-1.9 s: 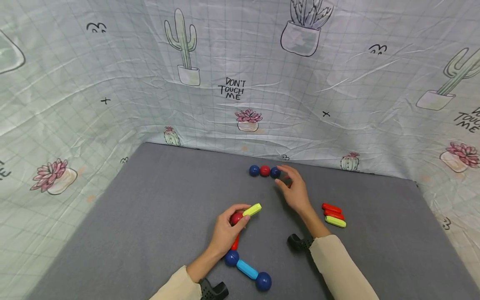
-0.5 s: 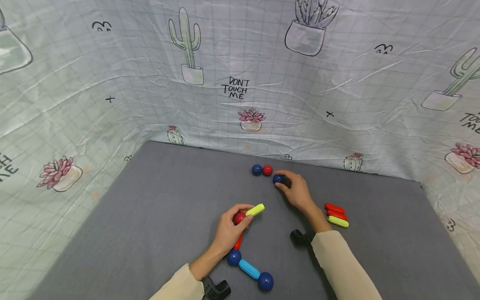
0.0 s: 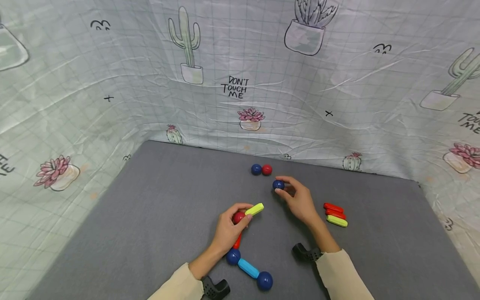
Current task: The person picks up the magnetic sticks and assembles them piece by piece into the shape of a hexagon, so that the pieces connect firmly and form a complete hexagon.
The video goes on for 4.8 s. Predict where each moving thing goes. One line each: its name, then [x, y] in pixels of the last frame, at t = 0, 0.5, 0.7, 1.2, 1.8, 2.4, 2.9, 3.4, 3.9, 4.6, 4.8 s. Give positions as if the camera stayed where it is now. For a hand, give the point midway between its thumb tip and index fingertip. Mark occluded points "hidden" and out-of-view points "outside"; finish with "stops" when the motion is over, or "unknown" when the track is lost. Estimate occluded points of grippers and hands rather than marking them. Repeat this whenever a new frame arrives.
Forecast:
magnetic stick and ball chain: [238, 242] [238, 242] [238, 242] [238, 242] [238, 242] [238, 243] [242, 248] stops
blue magnetic ball: [278, 185] [281, 194] [280, 199] [276, 203] [271, 206] stops
right hand: [275, 186] [276, 196] [275, 201] [271, 204] [267, 208] [266, 209] [265, 210] [264, 210] [295, 205] [340, 211] [340, 212]

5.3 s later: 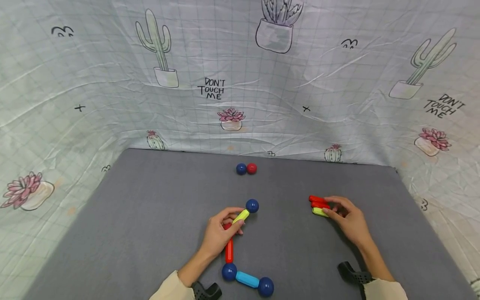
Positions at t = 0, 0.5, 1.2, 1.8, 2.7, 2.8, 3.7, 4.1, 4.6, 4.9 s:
blue magnetic ball: [252, 206] [252, 206] [252, 206] [252, 206] [252, 206] [252, 206] [252, 205] [252, 206] [250, 206] [241, 206]
yellow magnetic stick: [320, 212] [322, 211] [321, 213] [320, 214] [297, 206] [295, 205] [272, 207] [270, 206] [265, 205] [255, 202]
left hand: [242, 217] [243, 217] [242, 218] [243, 218] [242, 218] [242, 218] [242, 217] [242, 217] [241, 215] [237, 209]
right hand: [325, 206] [325, 211] [322, 216] [321, 217] [298, 209] [296, 209] [273, 210] [269, 210] [264, 208] [255, 206]

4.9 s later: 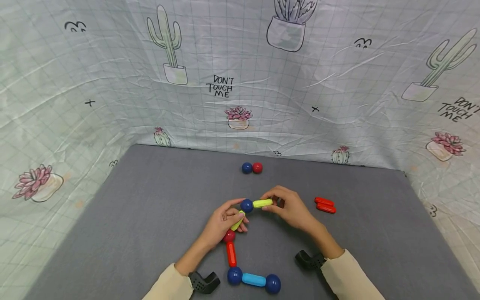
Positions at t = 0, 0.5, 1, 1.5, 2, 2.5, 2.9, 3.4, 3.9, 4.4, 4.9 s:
magnetic stick and ball chain: [231, 254] [229, 260] [229, 263] stops
blue magnetic ball: [247, 206] [239, 208] [237, 209] [233, 212] stops
yellow magnetic stick: [263, 203] [255, 205] [252, 206] [249, 207] stops
red magnetic ball: [257, 167] [257, 167] [257, 167] [257, 167] [257, 167] [256, 167] [257, 171] [260, 181] [267, 191] [268, 202] [265, 204]
right hand: [261, 205] [253, 208] [250, 208] [248, 206] [255, 178] [253, 171] [254, 174] [255, 181] [262, 191] [263, 204] [260, 208]

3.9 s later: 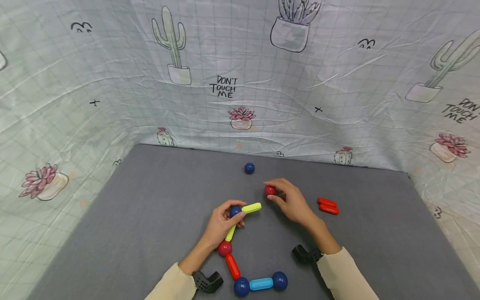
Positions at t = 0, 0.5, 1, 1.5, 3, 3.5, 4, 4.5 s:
red magnetic ball: [270, 191] [271, 202] [268, 205] [266, 206] [264, 204] [264, 205] [265, 206] [267, 210]
right hand: [265, 192] [266, 204] [262, 208] [261, 209] [266, 206] [303, 205] [328, 210] [329, 212]

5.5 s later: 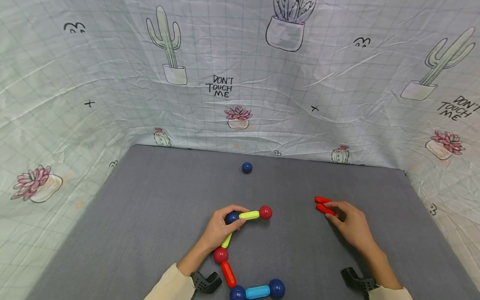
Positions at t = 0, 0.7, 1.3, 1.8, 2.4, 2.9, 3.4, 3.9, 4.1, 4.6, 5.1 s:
red magnetic stick: [325, 210] [301, 214] [284, 217] [280, 216] [278, 216] [275, 210] stops
blue magnetic ball: [247, 167] [247, 167] [247, 167] [247, 167] [247, 167] [247, 167] [247, 167] [247, 167] [246, 169] [253, 175] [261, 181]
right hand: [325, 213] [300, 217] [284, 220] [279, 218] [276, 218] [277, 206] [261, 183] [248, 171] [244, 172] [243, 174] [253, 183]

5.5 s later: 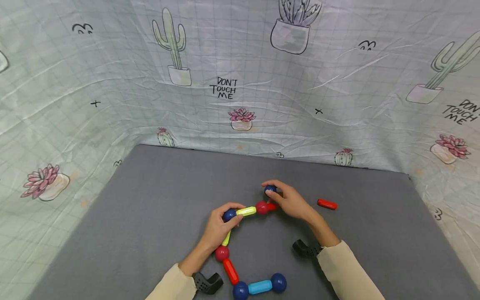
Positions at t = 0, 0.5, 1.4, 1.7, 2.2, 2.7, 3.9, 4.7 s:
yellow magnetic stick: [246, 211] [243, 207] [242, 209] [244, 208] [243, 208] [238, 205] stops
red magnetic ball: [262, 208] [258, 202] [255, 204] [254, 203] [251, 202] [246, 200] stops
red magnetic stick: [272, 207] [271, 208] [267, 209] [266, 208] [264, 206] [263, 202] [263, 205] [261, 207]
blue magnetic ball: [271, 190] [273, 192] [268, 193] [269, 194] [270, 194] [285, 196] [279, 209] [277, 213]
left hand: [243, 213] [239, 210] [247, 208] [257, 206] stops
right hand: [263, 189] [266, 190] [261, 192] [261, 192] [262, 194] [278, 198] [271, 213] [268, 216]

